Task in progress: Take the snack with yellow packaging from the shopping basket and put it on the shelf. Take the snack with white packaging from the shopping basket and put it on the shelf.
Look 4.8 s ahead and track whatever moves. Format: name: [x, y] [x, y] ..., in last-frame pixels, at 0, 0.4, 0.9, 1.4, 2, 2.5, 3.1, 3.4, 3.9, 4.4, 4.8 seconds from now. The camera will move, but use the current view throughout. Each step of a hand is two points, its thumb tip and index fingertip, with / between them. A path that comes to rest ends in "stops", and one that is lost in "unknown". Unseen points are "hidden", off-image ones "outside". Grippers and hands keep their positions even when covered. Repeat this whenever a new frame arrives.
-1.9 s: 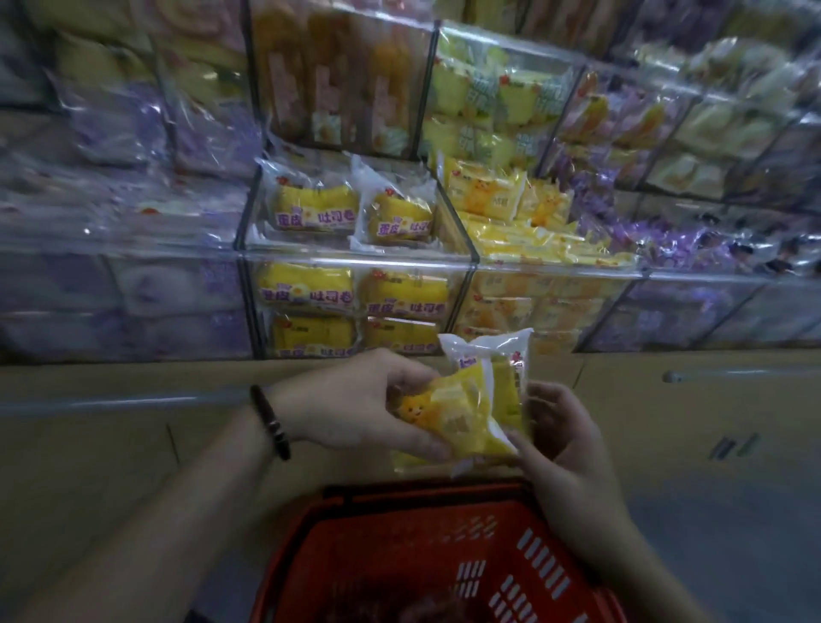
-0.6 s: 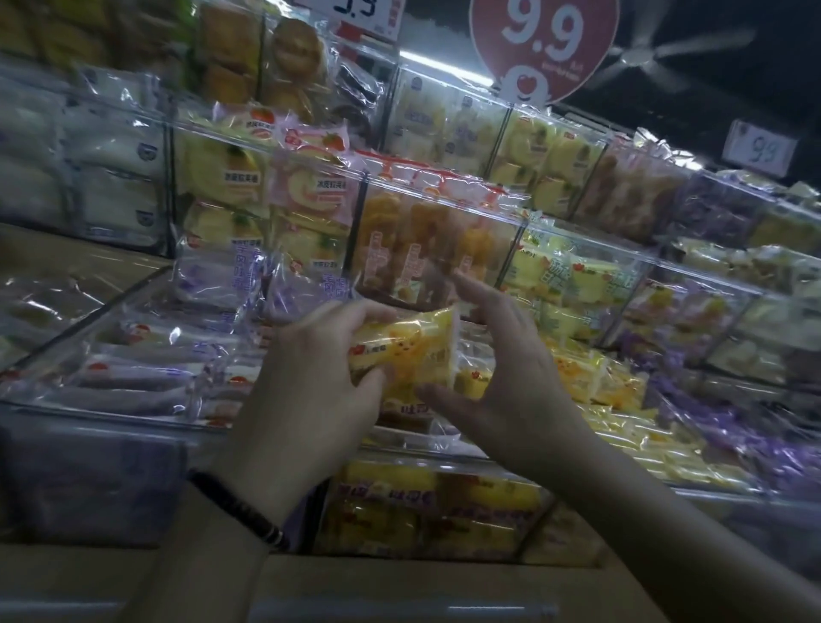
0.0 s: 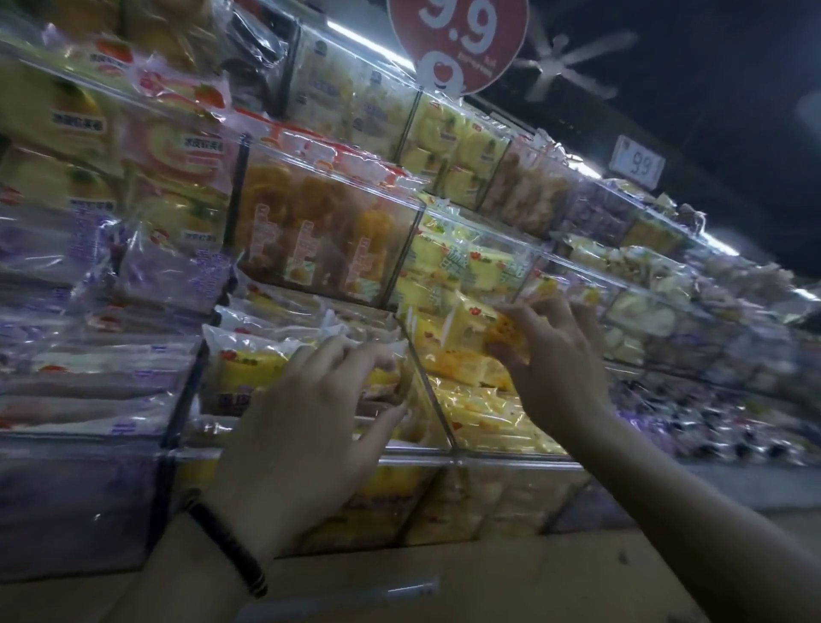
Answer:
yellow cartoon snack packet: [488, 331] [512, 363] [513, 367] [520, 375] stops
left hand: [409, 414]/[402, 371] [398, 411]/[384, 416] [400, 409]/[388, 418] [509, 498]/[497, 484] outside outside outside outside outside outside outside
right hand: [490, 345]/[500, 307] [524, 372]/[519, 344] [513, 381]/[514, 346] [546, 418]/[546, 408] outside outside outside outside outside outside outside

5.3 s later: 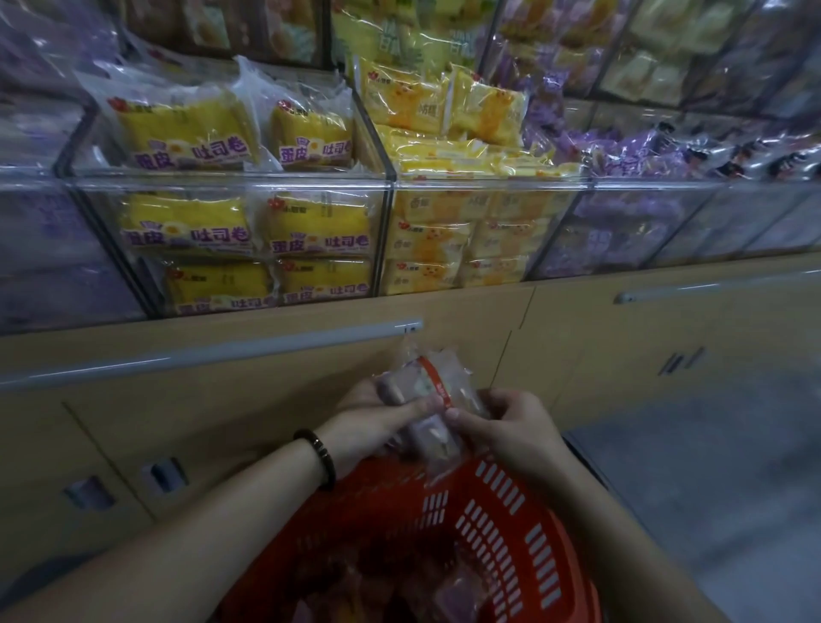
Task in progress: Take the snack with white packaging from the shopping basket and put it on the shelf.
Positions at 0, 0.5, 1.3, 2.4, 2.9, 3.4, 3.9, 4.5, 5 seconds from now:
white and purple snack packet: [408, 405] [414, 416] [411, 395] outside outside outside outside outside outside
white and purple snack packet: [439, 392] [459, 377] [498, 351] outside outside [41, 51] [35, 55] [8, 28] [19, 32]
left hand: [445, 399]/[435, 405] [420, 380]/[432, 385] [407, 371]/[416, 373] outside outside outside outside outside outside
right hand: [448, 410]/[456, 408] [468, 410]/[459, 393] [498, 369]/[505, 349] outside outside outside outside outside [82, 52]/[108, 59]

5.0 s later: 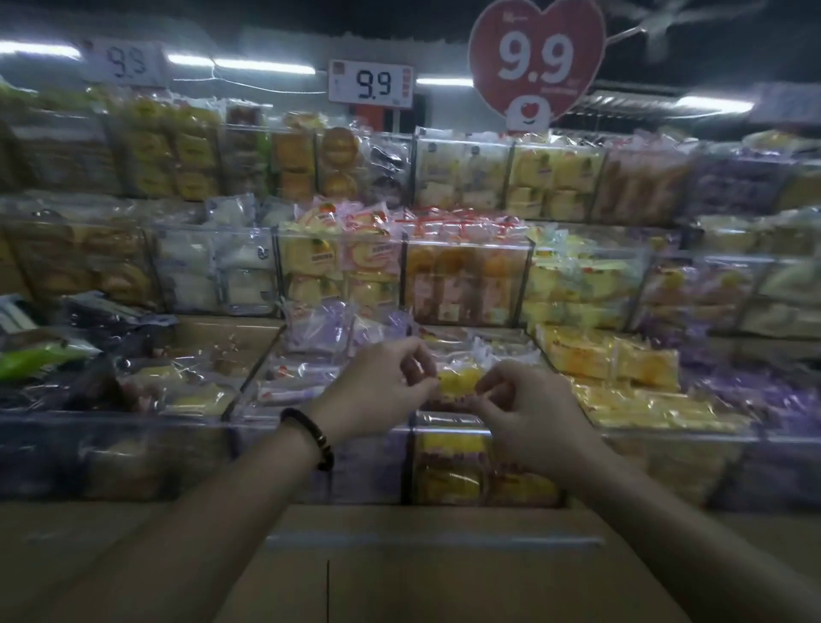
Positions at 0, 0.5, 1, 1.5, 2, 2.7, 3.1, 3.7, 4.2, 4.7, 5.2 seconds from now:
yellow toast roll packet: outside outside outside outside outside outside outside outside outside [690, 563] [543, 369]
white and purple snack packet: hidden hidden hidden hidden hidden outside outside outside outside [582, 617] [421, 339]
left hand: [439, 381]/[432, 376] outside outside outside outside outside outside outside outside/[612, 612] [573, 617]/[563, 579] [411, 344]/[401, 324]
right hand: [471, 394]/[478, 394] [581, 585]/[585, 589] outside outside outside outside outside/[597, 617] [668, 622]/outside outside/[679, 604] [688, 571]/[660, 519] [553, 391]/[552, 351]

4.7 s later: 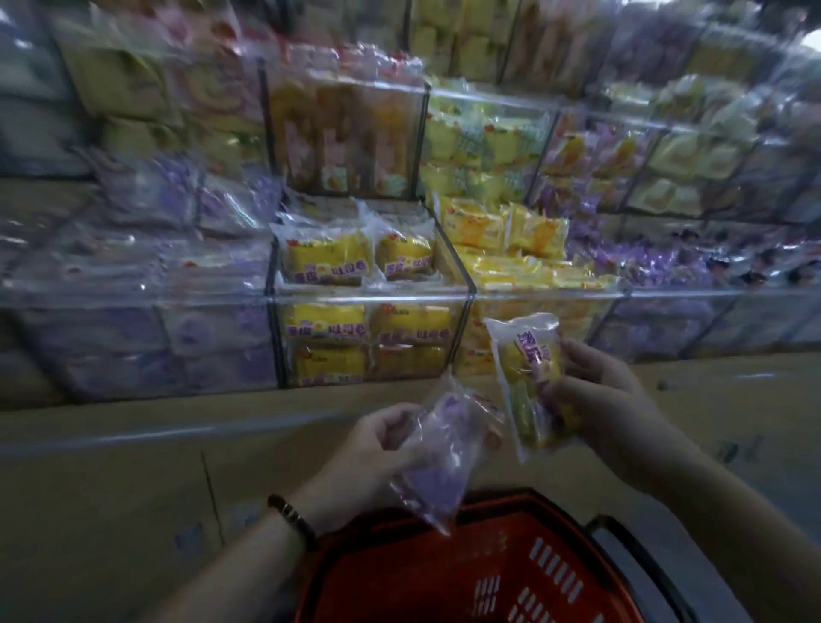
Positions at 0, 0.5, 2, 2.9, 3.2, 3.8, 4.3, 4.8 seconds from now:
yellow toast roll packet: [532, 382] [407, 201] hidden hidden hidden hidden hidden hidden
white and purple snack packet: [443, 452] [257, 170] [220, 192] [220, 189] [231, 190] stops
left hand: [436, 454]/[433, 425] [228, 164]/[225, 148] [196, 188]/[171, 177] [188, 168]/[153, 155] [287, 203]/[270, 204] [459, 551]/[443, 553] [457, 583]/[444, 580] [452, 587]/[435, 583]
right hand: [538, 397]/[521, 357] [426, 236]/[425, 188] [245, 185]/[233, 162] [274, 192]/[279, 173] [301, 216]/[306, 216] [474, 531]/[477, 538] outside/[488, 622] outside/[466, 606]

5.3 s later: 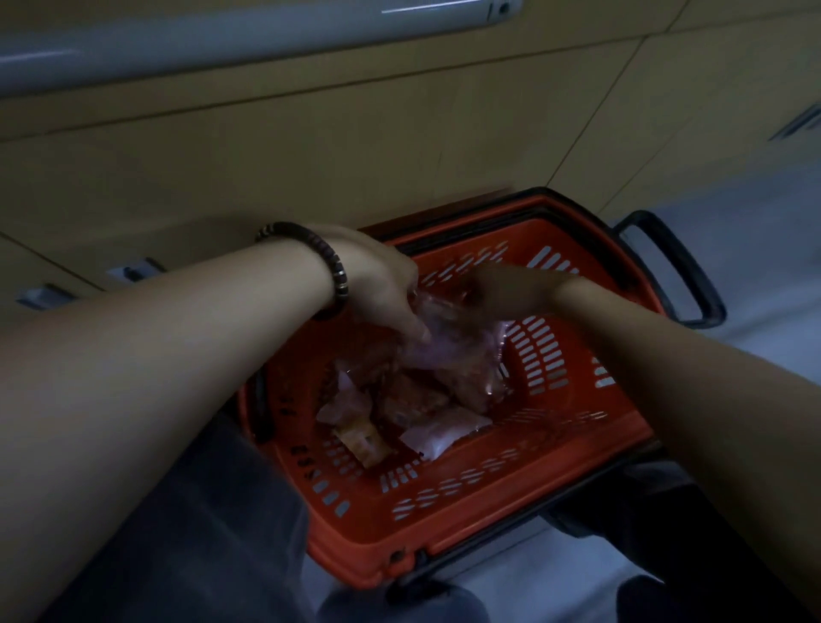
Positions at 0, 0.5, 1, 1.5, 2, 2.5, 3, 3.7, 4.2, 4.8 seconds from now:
white and purple snack packet: [455, 337] [370, 345] [371, 317] [361, 307] [384, 250] [422, 186] hidden hidden hidden hidden
yellow toast roll packet: [444, 432] [444, 432] [425, 440] [448, 374] [534, 167] [545, 182] hidden hidden hidden hidden
left hand: [433, 338]/[399, 303] [387, 323]/[373, 307] [374, 285]/[370, 284] [362, 277]/[361, 279] [346, 248]/[373, 220] [391, 232]/[419, 156] unknown
right hand: [452, 325]/[448, 314] [418, 323]/[416, 331] [418, 473]/[423, 391] [446, 351]/[450, 386] [505, 200]/[481, 233] [535, 209]/[500, 197] unknown

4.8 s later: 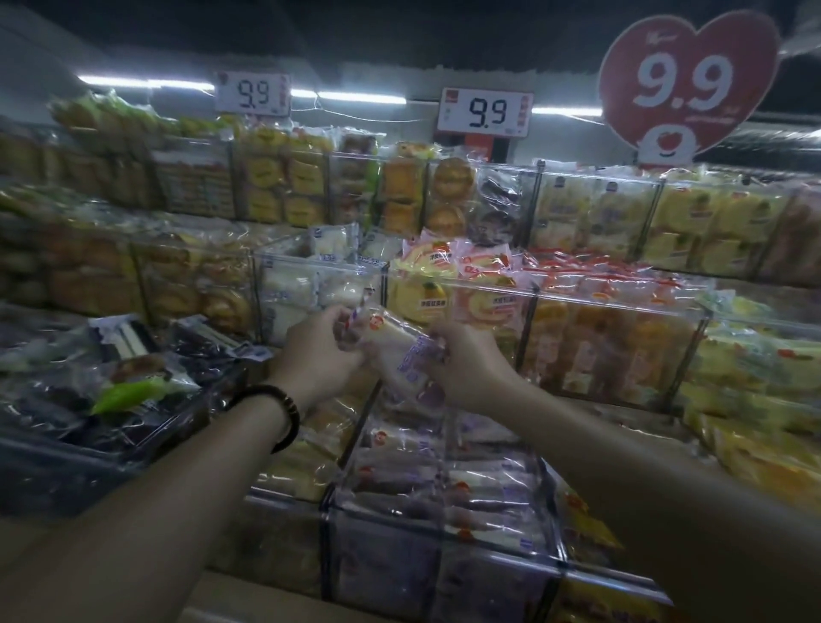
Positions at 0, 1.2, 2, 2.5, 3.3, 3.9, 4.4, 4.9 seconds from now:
white and purple snack packet: [400, 353] [428, 389] hidden hidden hidden hidden hidden hidden
left hand: [374, 345]/[366, 328] [489, 440]/[483, 434] outside outside outside outside outside outside
right hand: [428, 359]/[425, 349] [554, 451]/[554, 458] outside outside outside outside outside outside

